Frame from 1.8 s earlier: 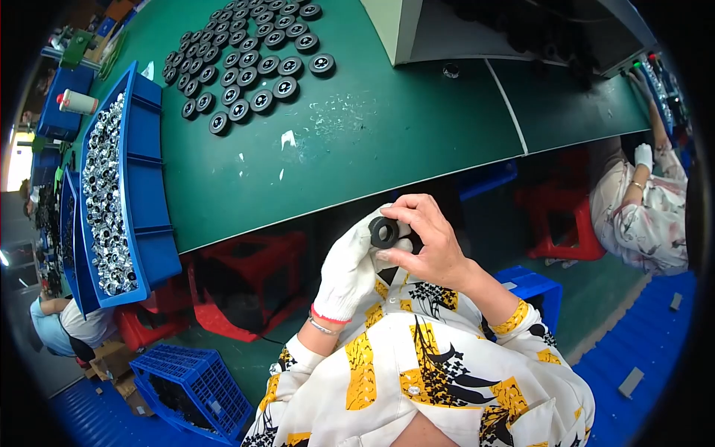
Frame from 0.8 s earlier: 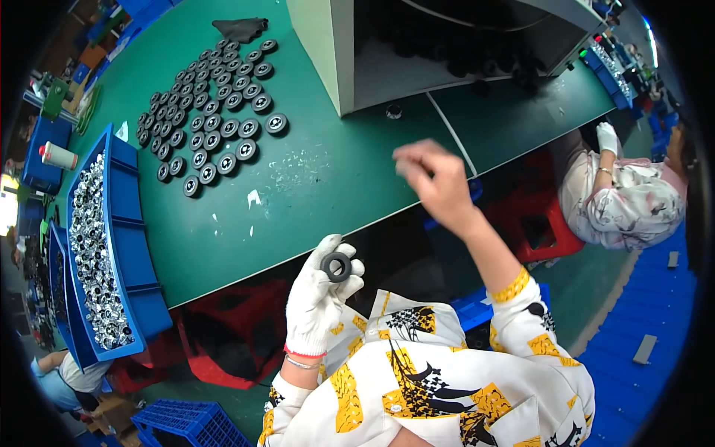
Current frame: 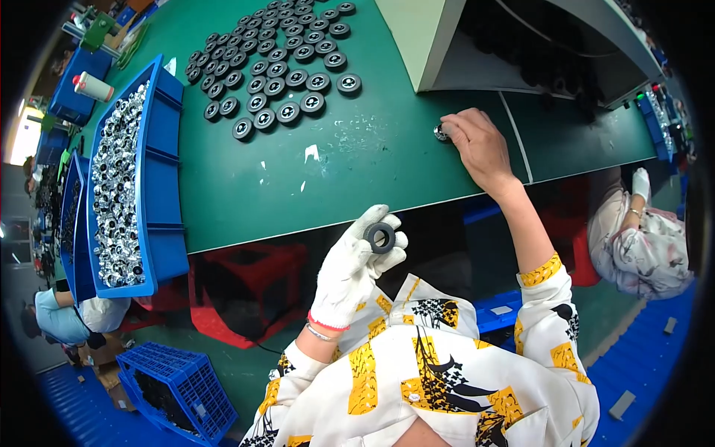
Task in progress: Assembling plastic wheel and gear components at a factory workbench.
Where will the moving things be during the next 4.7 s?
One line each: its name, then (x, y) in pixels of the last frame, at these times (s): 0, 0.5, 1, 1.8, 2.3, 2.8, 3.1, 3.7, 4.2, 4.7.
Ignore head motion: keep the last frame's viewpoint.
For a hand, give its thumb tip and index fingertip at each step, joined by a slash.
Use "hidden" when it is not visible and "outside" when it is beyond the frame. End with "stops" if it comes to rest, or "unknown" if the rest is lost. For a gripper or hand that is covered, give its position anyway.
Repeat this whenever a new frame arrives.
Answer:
black rubber wheel tire: (380, 237) (380, 238) (386, 241) (386, 243) (388, 249) (393, 249) (393, 246) (392, 245) (394, 240) (398, 240)
chrome wheel hub: (442, 132) (410, 219) (392, 246) (390, 247) (392, 253) (394, 250) (396, 249) hidden hidden hidden
left hand: (366, 243)/(384, 209) (371, 246)/(382, 213) (382, 250)/(388, 216) (395, 256)/(388, 221) (401, 262)/(386, 225) (394, 255)/(390, 232) (398, 253)/(391, 226) stops
right hand: (450, 128)/(451, 121) (418, 226)/(414, 207) (404, 252)/(404, 240) (401, 261)/(404, 242) (407, 261)/(404, 236) (407, 254)/(404, 239) (409, 252)/(405, 235) (404, 254)/(401, 234) (400, 254)/(406, 232) (399, 250)/(407, 230)

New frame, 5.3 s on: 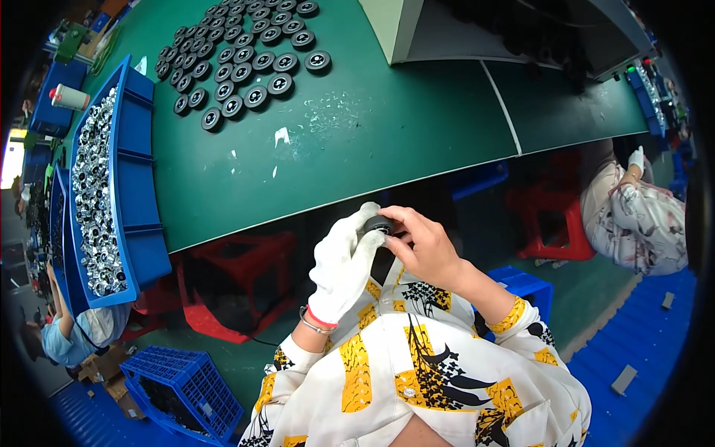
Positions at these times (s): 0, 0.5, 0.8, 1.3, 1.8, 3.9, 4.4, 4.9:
left hand: (374, 238)/(370, 209) (385, 245)/(372, 206) (381, 246)/(364, 204) (373, 239)/(369, 214) (370, 234)/(369, 208) (384, 239)/(372, 205) (385, 237)/(375, 204) (392, 235)/(375, 200)
right hand: (389, 238)/(385, 212) (397, 229)/(391, 221) (393, 247)/(383, 211) (390, 241)/(380, 223) (390, 242)/(384, 227) (382, 248)/(382, 217) (383, 248)/(383, 212) (384, 245)/(389, 215)

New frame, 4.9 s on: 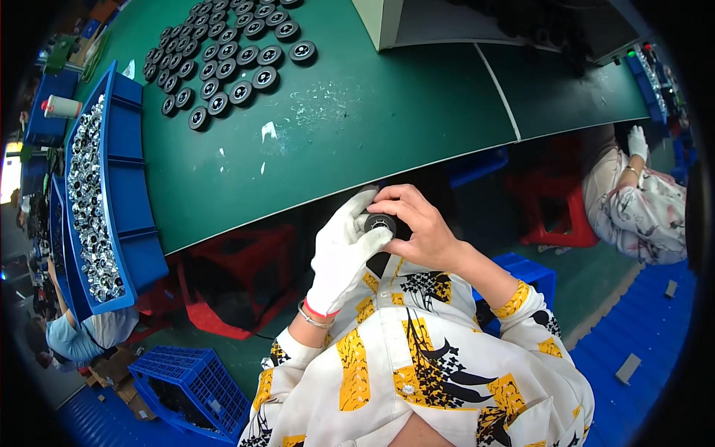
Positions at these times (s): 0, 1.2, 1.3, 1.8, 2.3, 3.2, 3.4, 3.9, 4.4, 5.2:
black rubber wheel tire: (380, 227) (393, 208) (403, 192) (403, 191) (398, 191) (328, 22) hidden hidden hidden (317, 19)
chrome wheel hub: (380, 227) (396, 209) (400, 194) (405, 191) (399, 191) hidden hidden hidden hidden (317, 19)
left hand: (386, 227)/(369, 192) (362, 215)/(364, 195) (357, 215)/(356, 195) (361, 220)/(357, 194) (359, 218)/(357, 195) (194, 274)/(178, 243) (113, 262)/(92, 249) (89, 185)/(84, 197) (81, 182)/(92, 178) (65, 196)/(75, 178)
right hand: (379, 238)/(383, 207) (393, 228)/(390, 188) (415, 205)/(396, 175) (431, 186)/(391, 180) (424, 185)/(386, 180) (330, 20)/(330, 6) (261, 27)/outside (96, 147)/(94, 117) (86, 174)/(93, 154) (79, 169)/(85, 162)

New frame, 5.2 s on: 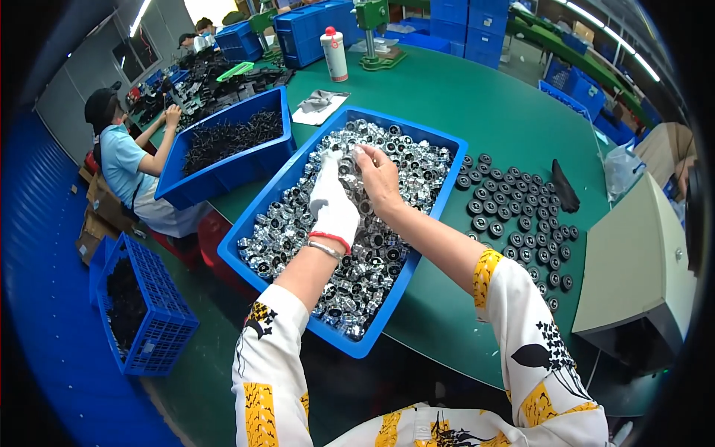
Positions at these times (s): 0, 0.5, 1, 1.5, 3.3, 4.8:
handful of chrome wheel hubs: (349, 170) (393, 169) (552, 310) (568, 331) (568, 343) (568, 347)
left hand: (328, 152)/(345, 153) (383, 147)/(381, 134) (565, 300)/(565, 281) (566, 334)/(572, 320) (552, 290)/(554, 283) (528, 366)/(553, 334)
right hand: (355, 153)/(355, 149) (396, 150)/(394, 137) (558, 303)/(562, 288) (564, 340)/(573, 328) (549, 366)/(576, 348) (597, 282)/(610, 275)

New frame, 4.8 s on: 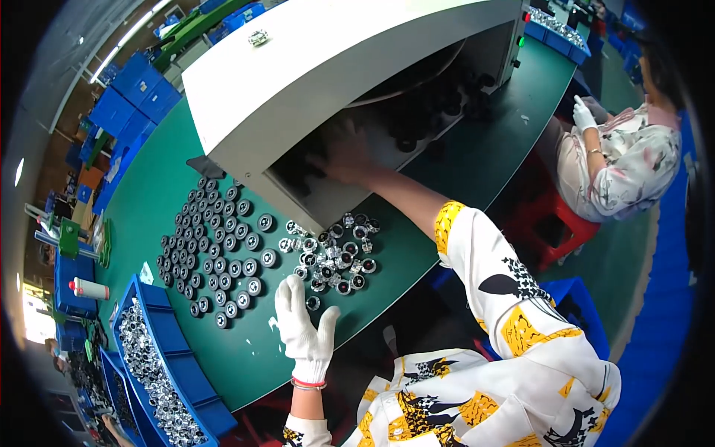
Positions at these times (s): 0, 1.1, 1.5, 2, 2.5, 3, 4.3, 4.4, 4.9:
black rubber wheel tire: hidden (363, 215) (366, 325) (366, 360) (364, 358) (361, 357) (332, 364) stops
left hand: (332, 311)/(297, 279) (309, 310)/(280, 296) (322, 369)/(318, 357) (361, 370)/(353, 345) (370, 370)/(336, 345) (369, 369)/(338, 347) (324, 375)/(336, 360) (324, 375)/(336, 360) (328, 375)/(341, 357)
right hand: (310, 160)/(322, 130) (366, 219)/(361, 204) (372, 332)/(365, 312) (379, 362)/(365, 360) (382, 365)/(364, 346) (379, 364)/(360, 346) (330, 301)/(317, 295) (330, 303)/(315, 296) (340, 340)/(325, 329)

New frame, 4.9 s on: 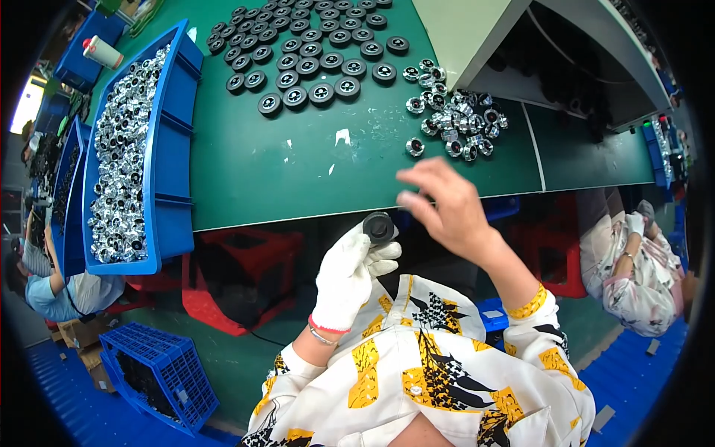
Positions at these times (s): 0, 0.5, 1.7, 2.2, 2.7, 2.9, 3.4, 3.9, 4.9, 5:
black rubber wheel tire: (378, 228) (388, 237) (385, 238) (382, 237) (379, 240) (380, 239) (372, 235) (372, 233) (398, 239) (399, 242)
chrome wheel hub: (414, 146) (414, 146) (414, 146) (414, 146) (414, 146) (414, 146) (414, 146) (404, 162) (407, 246) (407, 248)
left hand: (362, 234)/(383, 223) (386, 253)/(380, 208) (385, 259)/(369, 207) (382, 254)/(365, 214) (383, 255)/(363, 216) (379, 253)/(362, 215) (369, 248)/(357, 212) (367, 241)/(362, 208) (395, 259)/(385, 218) (399, 263)/(385, 221)
right hand: (410, 199)/(407, 176) (406, 244)/(402, 240) (405, 246)/(400, 242) (403, 247)/(398, 243) (402, 247)/(398, 239) (403, 245)/(399, 239) (430, 160)/(428, 152) (411, 174)/(412, 160) (415, 254)/(415, 239) (415, 255)/(416, 240)

